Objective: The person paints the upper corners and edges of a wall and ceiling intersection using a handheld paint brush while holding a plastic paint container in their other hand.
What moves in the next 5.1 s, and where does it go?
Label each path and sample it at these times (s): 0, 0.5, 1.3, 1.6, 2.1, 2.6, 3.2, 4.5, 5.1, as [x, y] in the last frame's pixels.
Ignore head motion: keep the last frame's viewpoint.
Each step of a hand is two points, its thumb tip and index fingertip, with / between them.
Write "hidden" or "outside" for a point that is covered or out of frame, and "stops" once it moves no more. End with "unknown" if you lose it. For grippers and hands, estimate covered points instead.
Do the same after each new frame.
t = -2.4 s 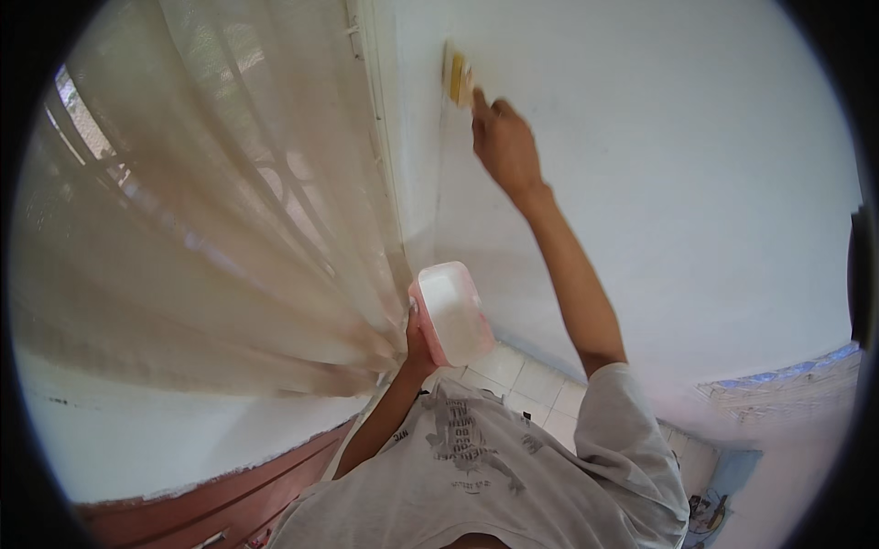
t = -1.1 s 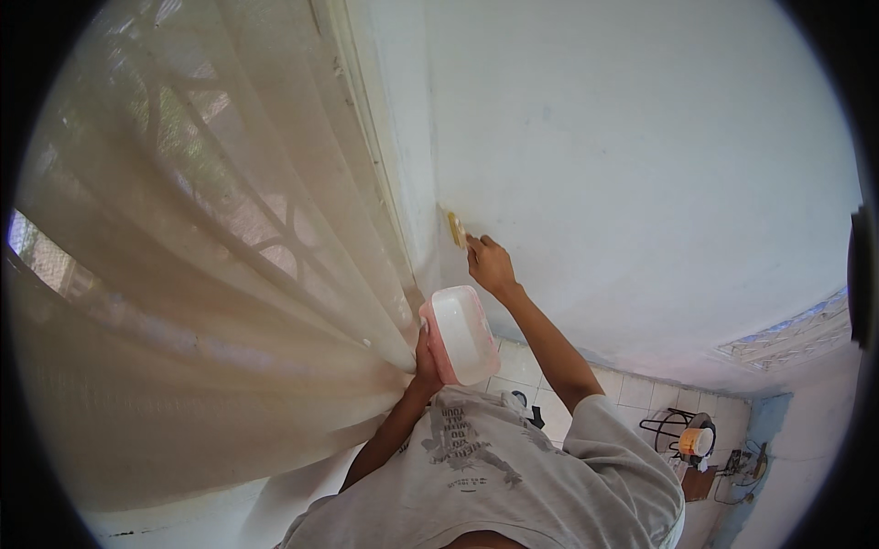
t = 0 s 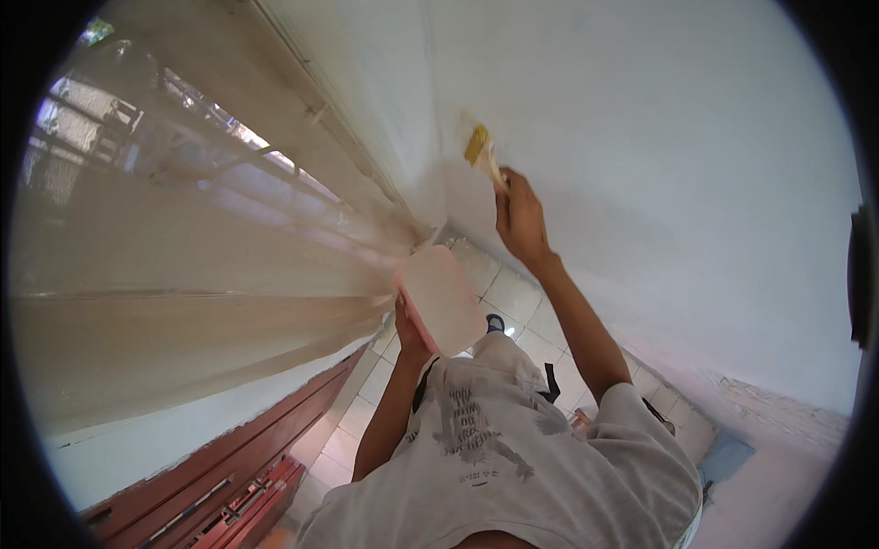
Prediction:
paint brush with yellow band: [485, 155] [435, 158] [469, 172] [487, 116] [477, 238] [551, 356] [568, 344] [510, 300] [454, 240]
pink plastic paint container: [439, 301] [431, 317] [419, 339] [433, 338] [426, 337] [482, 304] [530, 306] [430, 365] [417, 353]
right hand: [501, 188]/[503, 171] [446, 196]/[449, 170] [475, 204]/[480, 182] [498, 151]/[503, 126] [481, 255]/[487, 245] [575, 385]/[577, 367] [591, 363]/[586, 346] [517, 319]/[512, 316] [458, 251]/[459, 249]

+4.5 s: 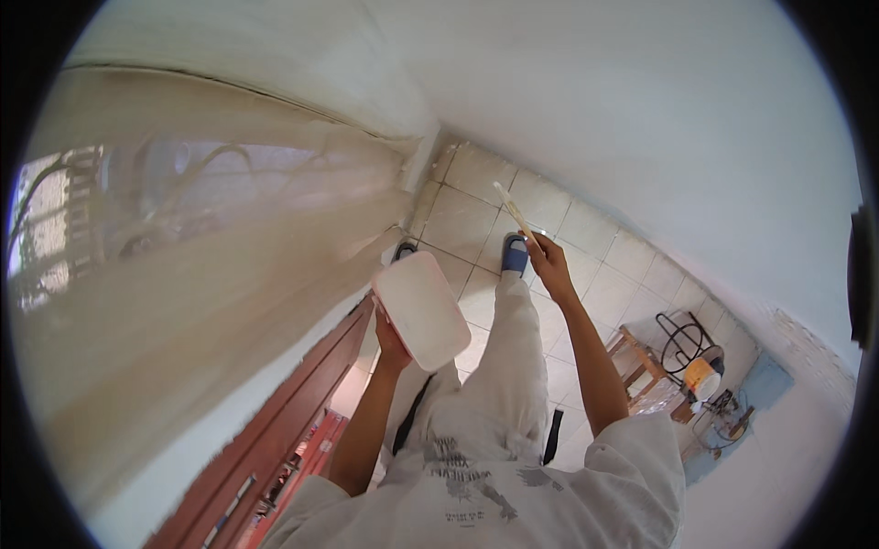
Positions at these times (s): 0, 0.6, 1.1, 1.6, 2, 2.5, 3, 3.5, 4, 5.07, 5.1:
paint brush with yellow band: [516, 214] [450, 141] [440, 117] [449, 110] [455, 135] [448, 117] [451, 123] [456, 134] [438, 108] [519, 326] [521, 327]
pink plastic paint container: [420, 310] [421, 283] [425, 295] [425, 293] [420, 302] [421, 298] [423, 295] [420, 306] [421, 297] [445, 227] [450, 232]
left hand: [376, 298]/[408, 279] [392, 267]/[414, 261] [398, 280]/[418, 274] [393, 274]/[419, 269] [388, 289]/[407, 283] [388, 285]/[414, 280] [390, 278]/[415, 273] [388, 293]/[409, 290] [387, 279]/[413, 272] [371, 199]/[441, 170] [375, 203]/[448, 175]
right hand: [527, 239]/[521, 234] [457, 154]/[459, 151] [445, 128]/[446, 126] [456, 129]/[456, 122] [458, 147]/[460, 145] [454, 126]/[455, 125] [457, 139]/[457, 133] [460, 144]/[461, 147] [447, 124]/[448, 119] [562, 369]/[558, 344] [562, 366]/[556, 344]

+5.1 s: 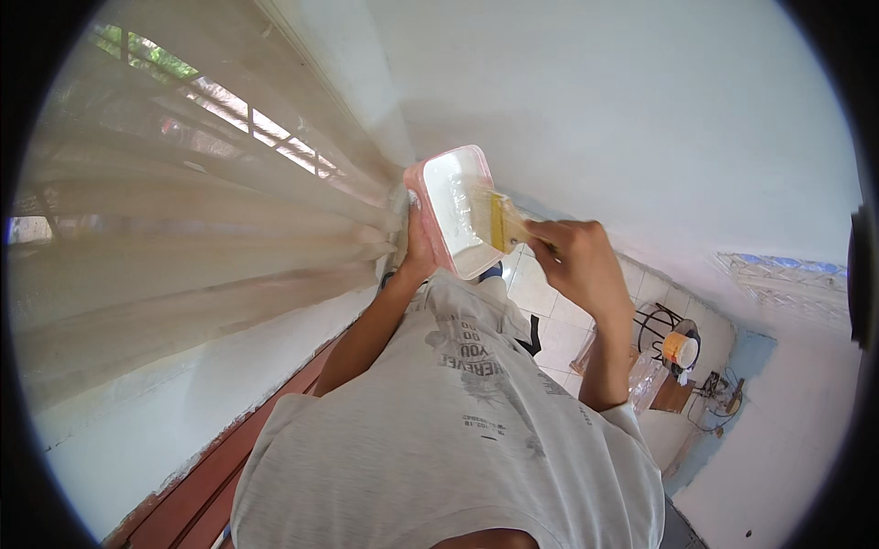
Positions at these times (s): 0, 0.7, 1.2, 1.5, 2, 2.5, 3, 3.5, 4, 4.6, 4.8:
paint brush with yellow band: [512, 225] [509, 222] [481, 233] [483, 233] [511, 220] [517, 242] [438, 157] [409, 103] [410, 106] [425, 137] [422, 114]
pink plastic paint container: [456, 211] [459, 214] [451, 210] [455, 209] [453, 210] [439, 218] [405, 277] [415, 282] [412, 278] [417, 293] [420, 293]
left hand: [411, 193]/[451, 179] [420, 194]/[460, 178] [406, 192]/[446, 171] [407, 193]/[449, 174] [406, 192]/[450, 169] [393, 205]/[430, 191] [366, 263]/[392, 254] [374, 268]/[401, 259] [374, 264]/[400, 255] [379, 280]/[402, 273] [382, 281]/[405, 273]
right hand: [538, 242]/[532, 231] [536, 242]/[529, 230] [508, 251]/[500, 234] [513, 245]/[508, 233] [544, 239]/[539, 222] [540, 251]/[521, 247] [451, 169]/[448, 175] [424, 116]/[421, 124] [421, 121]/[420, 123] [435, 149]/[435, 154] [433, 132]/[431, 136]

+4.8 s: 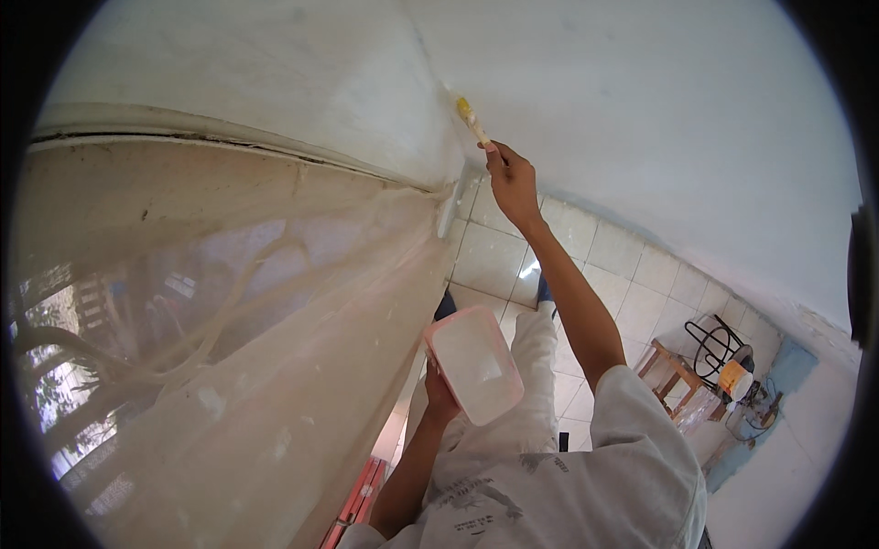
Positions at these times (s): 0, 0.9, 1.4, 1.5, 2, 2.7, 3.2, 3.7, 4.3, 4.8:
paint brush with yellow band: [471, 119] [473, 124] [483, 161] [479, 156] [470, 123] [482, 165] [438, 28] [460, 130] [474, 42] [618, 457]
pink plastic paint container: [474, 365] [476, 365] [476, 368] [476, 366] [479, 363] [475, 362] [470, 361] [475, 357] [481, 352] [514, 320]
right hand: [490, 149]/[486, 151] [488, 150]/[484, 150] [490, 170]/[493, 178] [488, 168]/[490, 175] [484, 148]/[479, 144] [495, 180]/[495, 186] [483, 75]/[478, 81] [479, 150]/[480, 157] [520, 107]/[501, 143] [656, 471]/[661, 456]

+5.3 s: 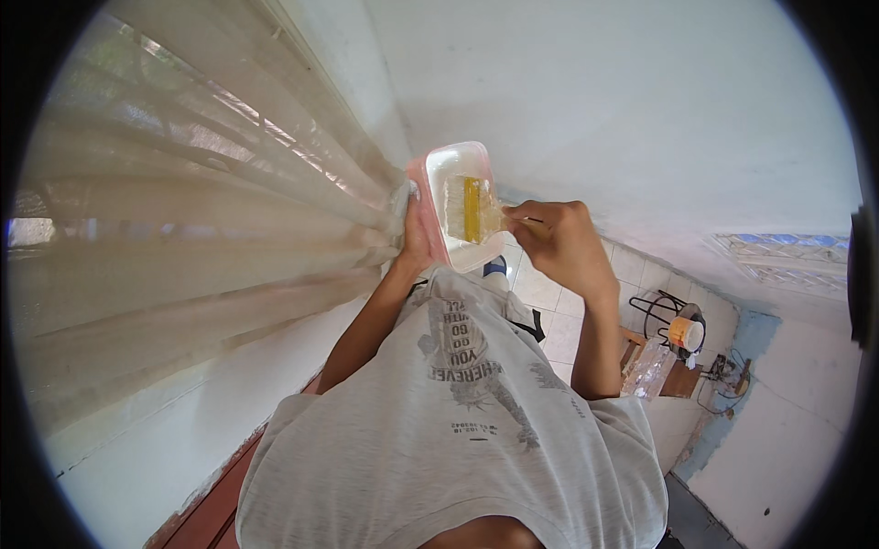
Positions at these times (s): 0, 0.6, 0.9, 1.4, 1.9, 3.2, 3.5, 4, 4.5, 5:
paint brush with yellow band: [488, 213] [494, 225] [483, 173] [470, 76] [470, 120] [464, 8] [445, 102] [448, 16] [445, 115] [443, 16]
pink plastic paint container: [456, 206] [432, 194] [416, 209] [412, 218] [411, 212] [414, 207] [408, 209] [410, 212] [406, 216] [413, 212]
left hand: [413, 184]/[455, 171] [392, 184]/[435, 167] [371, 200]/[403, 181] [367, 212]/[393, 194] [369, 207]/[395, 188] [371, 201]/[400, 182] [364, 206]/[392, 185] [368, 206]/[397, 187] [361, 213]/[389, 193] [370, 207]/[399, 189]
right hand: [519, 228]/[511, 219] [515, 237]/[501, 240] [505, 196]/[485, 199] [462, 84]/[458, 87] [467, 130]/[461, 134] [451, 24]/[449, 32] [437, 114]/[436, 120] [436, 27]/[437, 36] [433, 126]/[431, 137] [423, 26]/[416, 44]

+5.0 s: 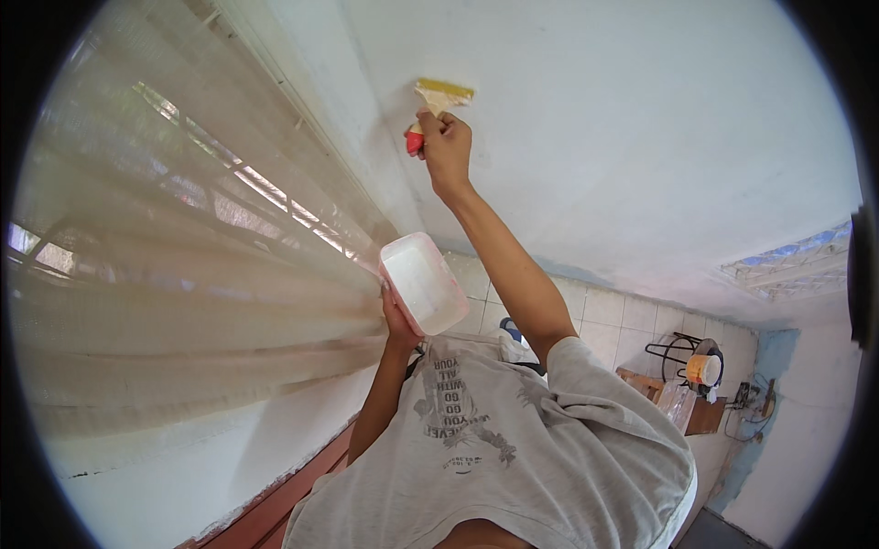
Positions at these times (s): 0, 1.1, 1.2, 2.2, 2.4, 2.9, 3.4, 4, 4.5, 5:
paint brush with yellow band: [438, 102] [439, 91] [440, 101] [486, 97] [525, 193] [512, 288] [500, 288] [503, 289] [480, 288] [490, 284]
pink plastic paint container: [423, 284] [427, 279] [426, 280] [435, 284] [429, 282] [470, 276] [464, 273] [458, 263] [462, 279] [451, 277]
left hand: [384, 280]/[410, 262] [390, 273]/[415, 256] [389, 274]/[414, 257] [395, 278]/[419, 262] [391, 274]/[420, 257] [429, 250]/[470, 242] [426, 256]/[467, 244] [414, 253]/[448, 236] [428, 260]/[464, 249] [408, 258]/[449, 243]
right hand: [422, 113]/[417, 130] [423, 120]/[422, 131] [424, 130]/[424, 138] [492, 132]/[478, 133] [539, 214]/[529, 211] [531, 296]/[532, 284] [524, 298]/[526, 291] [533, 302]/[514, 314] [500, 293]/[505, 286] [512, 287]/[518, 280]

